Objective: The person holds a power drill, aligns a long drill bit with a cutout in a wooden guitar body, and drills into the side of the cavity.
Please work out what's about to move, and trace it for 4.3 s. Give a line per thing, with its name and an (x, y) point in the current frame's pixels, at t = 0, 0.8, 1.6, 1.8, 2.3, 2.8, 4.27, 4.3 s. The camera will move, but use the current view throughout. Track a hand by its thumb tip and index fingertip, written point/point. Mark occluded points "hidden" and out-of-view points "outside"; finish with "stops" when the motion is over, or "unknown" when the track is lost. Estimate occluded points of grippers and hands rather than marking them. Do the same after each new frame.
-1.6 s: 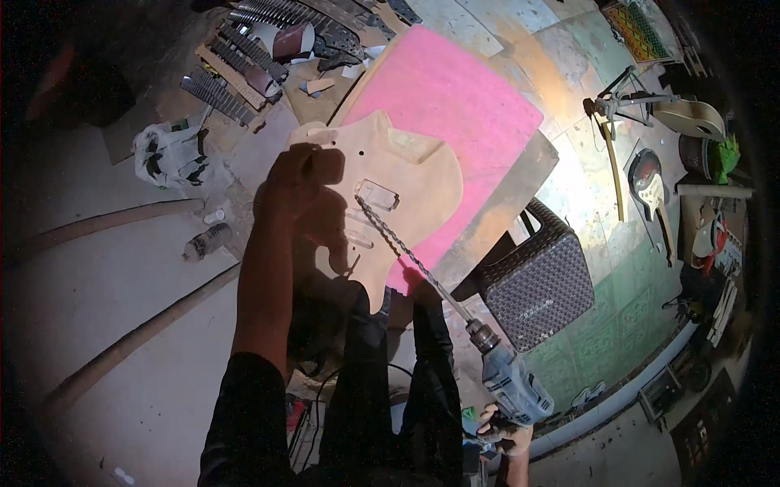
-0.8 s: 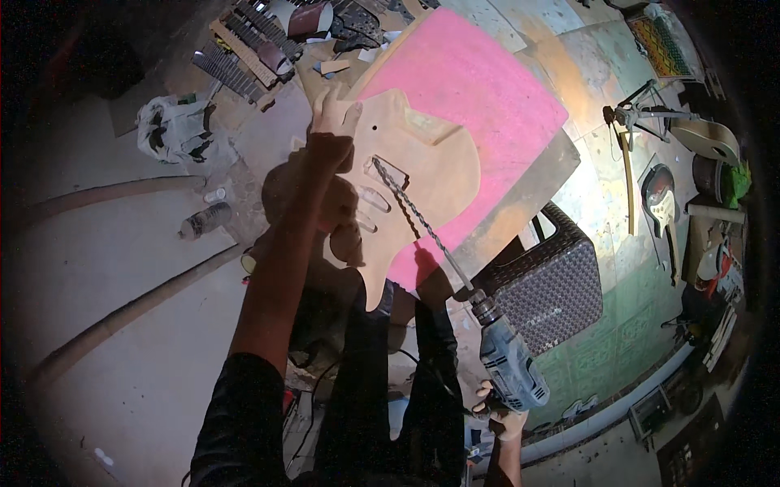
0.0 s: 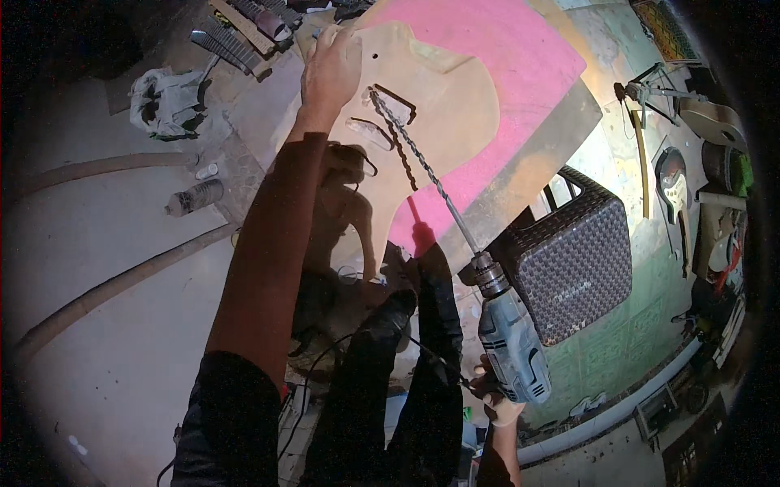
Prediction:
gray-blue power drill with long bit: (505, 319) (506, 318) (496, 325) (494, 324) (483, 318) (480, 314) (468, 315) (468, 315)
right hand: (483, 392)/(496, 357) (477, 390)/(497, 356) (488, 397)/(496, 373) (487, 407)/(496, 386) (494, 358)/(501, 341) (496, 352)/(497, 338) (453, 381)/(456, 367) (453, 381)/(456, 367)

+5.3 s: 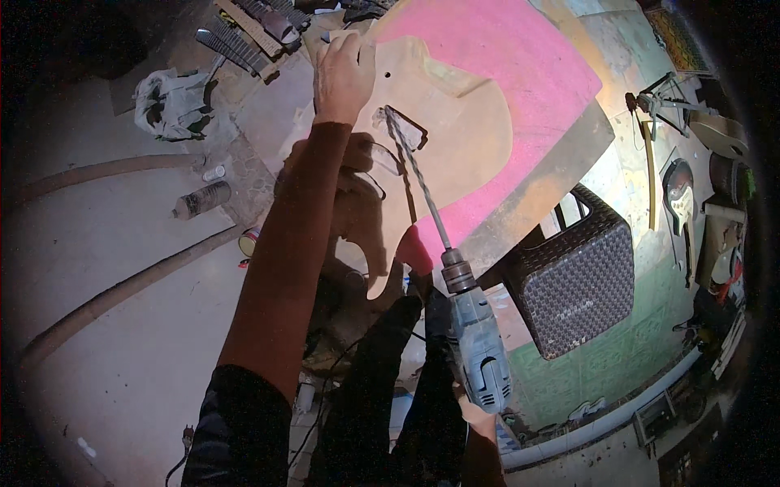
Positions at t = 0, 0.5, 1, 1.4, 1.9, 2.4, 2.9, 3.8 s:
gray-blue power drill with long bit: (473, 319) (476, 323) (472, 313) (457, 313) (461, 313) (466, 307) (477, 299) (472, 303)
right hand: (452, 387)/(458, 372) (457, 383)/(472, 370) (455, 376)/(469, 358) (443, 386)/(454, 365) (443, 376)/(449, 364) (441, 379)/(450, 365) (458, 368)/(462, 361) (448, 375)/(458, 366)

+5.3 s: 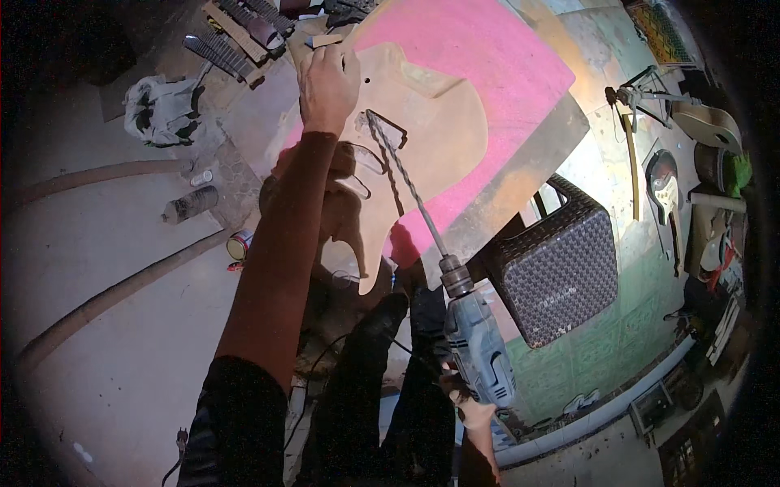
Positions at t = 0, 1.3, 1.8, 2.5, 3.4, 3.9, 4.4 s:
unfinished wooden guitar body: (381, 145) (365, 131) (143, 185) (225, 196) (268, 206) (73, 381) hidden
gray-blue power drill with long bit: (472, 320) (556, 374) (559, 355) (550, 267) (445, 181) hidden hidden
left hand: (350, 55)/(341, 54) (346, 239)/(326, 226) (186, 277)/(191, 284) (303, 334)/(320, 321) (339, 363)/(350, 356) (274, 387)/(285, 375) unknown
right hand: (465, 376)/(454, 362) (514, 457)/(540, 415) (516, 456)/(540, 407) (523, 360)/(549, 337) (436, 234)/(469, 193) unknown

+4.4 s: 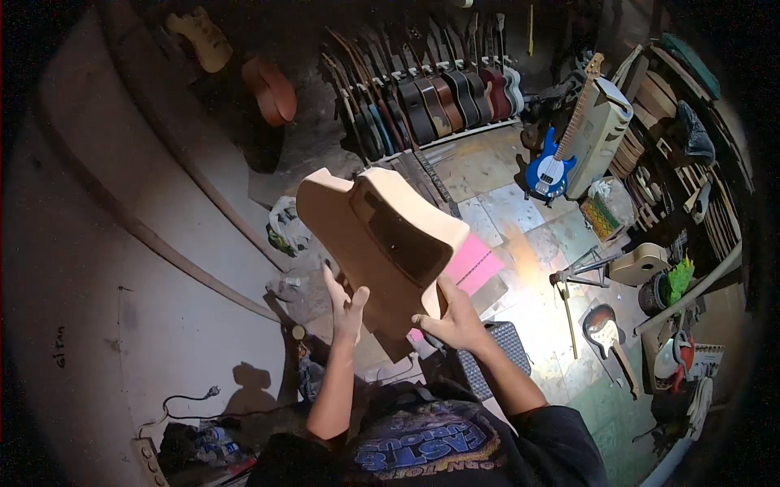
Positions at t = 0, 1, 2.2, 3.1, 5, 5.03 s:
unfinished wooden guitar body: (378, 256) (372, 288) (356, 290) (336, 306) (342, 268) (343, 267)
left hand: (366, 288)/(335, 264) (365, 280)/(345, 266) (288, 372)/(304, 331) (277, 284)/(271, 280) (348, 347)/(333, 323) (348, 347)/(332, 323)
right hand: (419, 318)/(425, 280) (409, 338)/(414, 304) (426, 304)/(409, 299) (421, 300)/(405, 309) (404, 289)/(385, 291) (404, 289)/(385, 291)

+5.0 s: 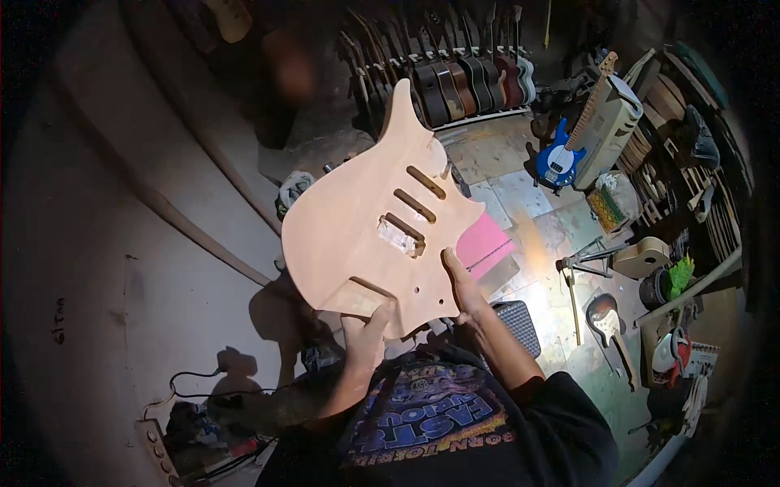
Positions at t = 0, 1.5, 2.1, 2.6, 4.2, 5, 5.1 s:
unfinished wooden guitar body: (384, 225) (379, 238) (384, 237) (376, 245) (373, 245) (373, 264) (374, 266)
left hand: (388, 308)/(371, 284) (388, 278)/(388, 274) (300, 267)/(300, 271) (398, 269)/(378, 247) (324, 271)/(309, 257) (330, 202)/(295, 199) (331, 202)/(295, 201)
right hand: (447, 249)/(422, 253) (425, 285)/(428, 273) (425, 290)/(439, 284) (420, 298)/(427, 277) (433, 284)/(430, 271) (423, 299)/(439, 290) (424, 300)/(439, 292)

